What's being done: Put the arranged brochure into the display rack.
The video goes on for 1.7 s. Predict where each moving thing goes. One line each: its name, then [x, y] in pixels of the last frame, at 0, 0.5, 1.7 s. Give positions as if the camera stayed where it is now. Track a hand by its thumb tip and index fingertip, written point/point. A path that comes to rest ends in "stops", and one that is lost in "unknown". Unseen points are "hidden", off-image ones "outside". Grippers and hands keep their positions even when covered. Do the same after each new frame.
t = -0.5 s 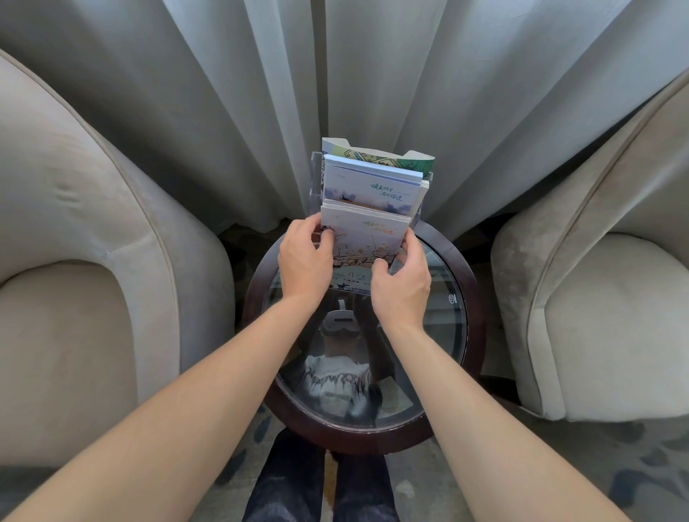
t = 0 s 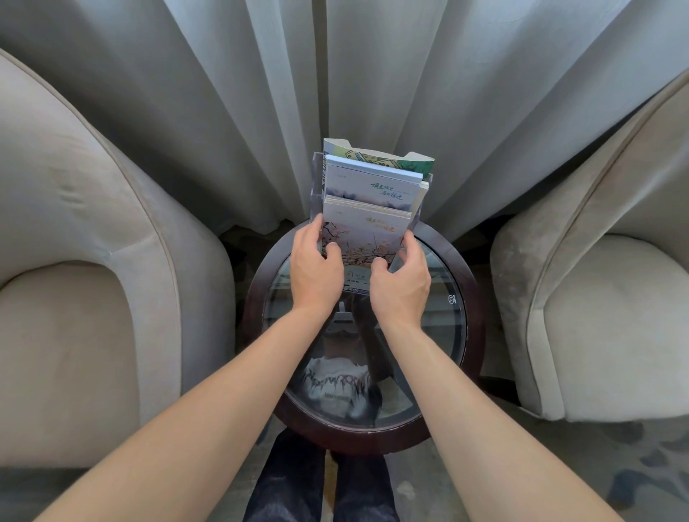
left hand: [329, 242]/[319, 213] [345, 239]/[344, 197] [342, 235]/[325, 200]
right hand: [382, 258]/[408, 228] [390, 245]/[417, 209] [379, 244]/[406, 212]

